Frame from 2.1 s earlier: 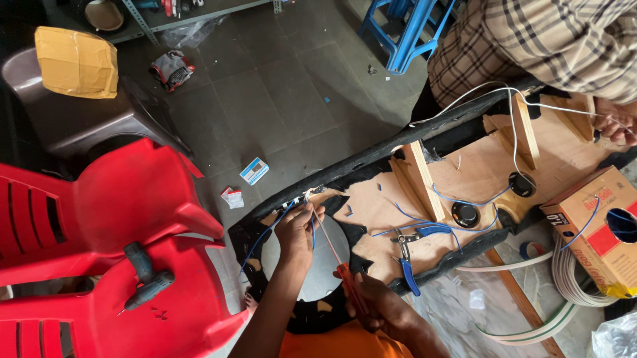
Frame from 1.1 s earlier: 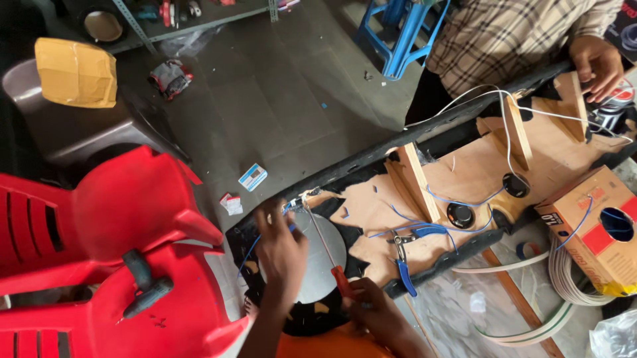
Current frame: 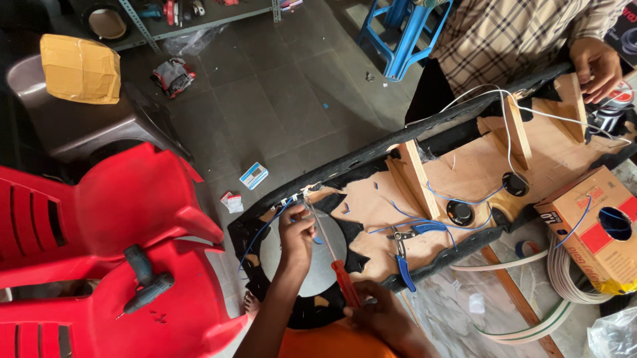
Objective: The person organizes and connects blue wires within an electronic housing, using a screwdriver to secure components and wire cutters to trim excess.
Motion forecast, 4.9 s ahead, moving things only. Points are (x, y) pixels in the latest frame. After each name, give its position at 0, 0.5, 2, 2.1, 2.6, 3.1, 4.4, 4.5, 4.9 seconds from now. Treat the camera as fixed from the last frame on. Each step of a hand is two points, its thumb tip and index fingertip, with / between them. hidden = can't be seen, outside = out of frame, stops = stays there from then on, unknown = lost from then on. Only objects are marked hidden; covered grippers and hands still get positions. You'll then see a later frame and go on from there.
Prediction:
red-handled screwdriver: (334, 260) (338, 260) (344, 261) (351, 259) (359, 257) (352, 262) (363, 275) (365, 277) (376, 294)
long black and wooden speaker housing: (433, 189) (433, 189) (433, 189) (433, 189) (433, 189) (433, 189) (446, 185) (445, 180) (450, 175)
short blue wire: (317, 237) (314, 265) (299, 207) (297, 206) (300, 204) (301, 204) (304, 200) stops
left hand: (308, 220)/(303, 208) (306, 229)/(308, 220) (304, 213)/(305, 216) (302, 212)/(304, 213) (300, 206)/(301, 205) (301, 205)/(300, 199) (309, 211)/(304, 189) (305, 210)/(302, 189) (300, 208)/(300, 188)
right hand: (349, 314)/(352, 294) (354, 304)/(349, 288) (361, 307)/(358, 290) (369, 305)/(365, 291) (375, 305)/(373, 296) (371, 311)/(367, 297) (387, 322)/(379, 304) (392, 328)/(385, 310) (409, 334)/(399, 317)

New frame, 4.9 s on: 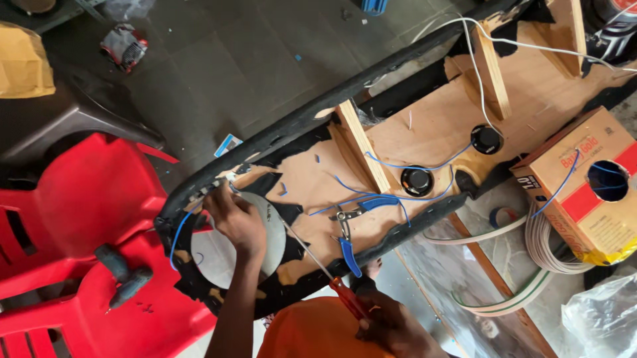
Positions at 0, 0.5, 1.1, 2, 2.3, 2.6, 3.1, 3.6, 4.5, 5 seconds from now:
red-handled screwdriver: (331, 278) (329, 270) (279, 252) (285, 247) (283, 249) (280, 254) (282, 248) (283, 245) (277, 250) (278, 248)
long black and wooden speaker housing: (383, 153) (386, 163) (374, 173) (379, 165) (378, 164) (376, 172) (375, 172) (377, 168) stops
left hand: (232, 198)/(226, 178) (234, 195)/(189, 180) (236, 192)/(204, 164) (241, 186)/(207, 162) (239, 188)/(203, 165) (239, 190)/(208, 164) (239, 185)/(205, 160) stops
right hand: (362, 320)/(357, 300) (349, 295)/(348, 290) (287, 270)/(296, 257) (290, 265)/(299, 264) (285, 266)/(293, 266) (279, 268)/(291, 265) (291, 255)/(289, 269) (286, 258)/(293, 265) (278, 261)/(285, 265) (278, 262)/(284, 266)

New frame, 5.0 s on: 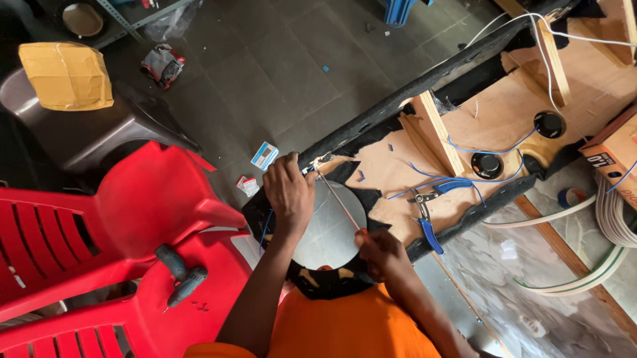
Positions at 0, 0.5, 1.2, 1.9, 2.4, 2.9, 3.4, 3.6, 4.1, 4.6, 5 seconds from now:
red-handled screwdriver: (358, 230) (362, 231) (360, 230) (357, 232) (387, 228) (388, 228) (447, 228) (449, 210) (402, 164) stops
blue-handled wire cutters: (428, 206) (428, 206) (428, 206) (428, 206) (428, 206) (428, 206) (428, 206) (428, 206) (428, 206) (439, 210) (406, 207)
short blue wire: hidden hidden hidden hidden (306, 188) (312, 189) (352, 221) (369, 215) (343, 229) stops
short blue wire: (413, 189) (413, 189) (413, 189) (413, 189) (413, 189) (413, 189) (413, 189) (413, 189) (405, 189) (387, 201) (314, 217)
left hand: (316, 174)/(295, 153) (317, 175)/(296, 156) (315, 173)/(296, 158) (313, 177)/(294, 159) (314, 195)/(301, 200) (314, 199)/(309, 203) (360, 235)/(363, 237) (383, 233)/(374, 236) (389, 199)/(386, 191) (363, 204)/(363, 195) (319, 216)/(320, 217)
right hand: (361, 242)/(365, 247) (373, 233)/(364, 251) (361, 235)/(365, 245) (359, 237)/(362, 250) (386, 233)/(388, 251) (389, 235)/(388, 251) (442, 237)/(441, 239) (446, 222)/(456, 213) (419, 185)/(431, 169) (421, 239)/(436, 206) (395, 218)/(394, 206)

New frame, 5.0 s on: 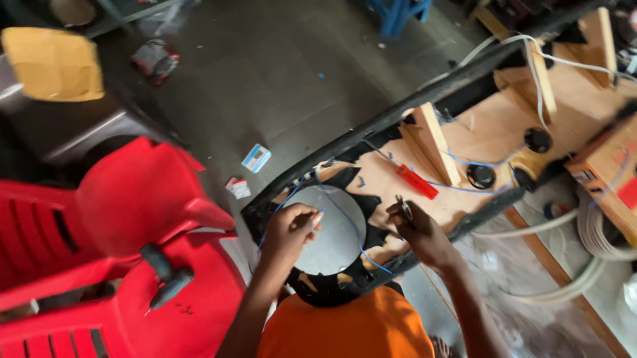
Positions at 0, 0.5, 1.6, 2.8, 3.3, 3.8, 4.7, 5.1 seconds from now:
blue-handled wire cutters: (406, 212) (352, 226) (370, 224) (396, 236) stops
short blue wire: (317, 219) (330, 221) (331, 253) (339, 236) (335, 233) (332, 234) (328, 242) (339, 228)
left hand: (321, 218)/(321, 219) (332, 224)/(332, 223) (339, 243)/(324, 261) (328, 245)/(333, 240) (323, 242)/(330, 236) (326, 240)/(327, 239) (326, 248)/(325, 240) (334, 236)/(339, 229)
right hand: (394, 223)/(392, 211) (367, 237)/(346, 214) (373, 240)/(366, 214) (349, 235)/(349, 251) (349, 233)/(343, 239) (345, 239)/(340, 231) (339, 239)/(336, 237) (349, 229)/(353, 224)

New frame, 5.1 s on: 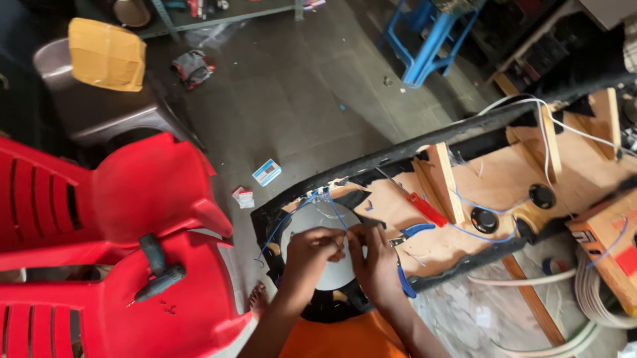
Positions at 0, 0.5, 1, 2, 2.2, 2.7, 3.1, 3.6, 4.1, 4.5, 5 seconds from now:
red-handled screwdriver: (410, 197) (419, 204) (360, 255) (328, 266) (333, 267) (329, 264) (340, 261) stops
short blue wire: (343, 236) (315, 200) (318, 254) (322, 249) stops
left hand: (337, 243)/(343, 238) (317, 203)/(317, 201) (317, 202)/(319, 201) (320, 201)/(321, 198) (322, 203)/(317, 202) (320, 201)/(319, 199) (322, 199)/(321, 196) stops
right hand: (353, 239)/(357, 234) (431, 230)/(435, 217) (372, 280)/(374, 270) (347, 288)/(350, 274) (331, 294)/(344, 277) (341, 297)/(344, 292) (352, 288)/(344, 283) (347, 294)/(341, 286) (344, 293)/(350, 288) (351, 306)/(349, 296) (351, 309)/(349, 294)

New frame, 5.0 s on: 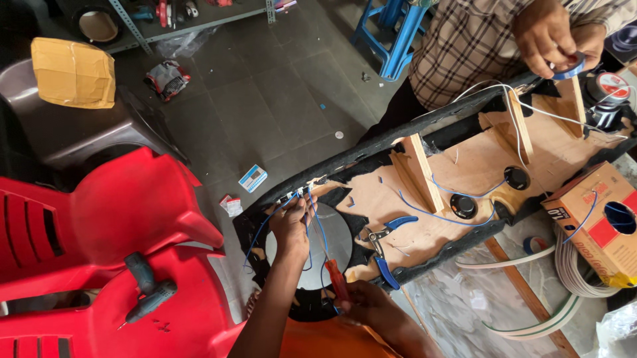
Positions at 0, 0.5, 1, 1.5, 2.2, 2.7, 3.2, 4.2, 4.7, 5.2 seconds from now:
short blue wire: (310, 252) (297, 203) (299, 200) (297, 202) (299, 202) (283, 252) (303, 202) stops
right hand: (342, 309)/(339, 295) (343, 309)/(341, 300) (342, 311)/(341, 297) (340, 314)/(338, 296) (347, 308)/(344, 290) (350, 309)/(343, 291) (350, 284)/(345, 290) (348, 264)/(338, 270) (345, 258)/(339, 273) (344, 257)/(341, 274)

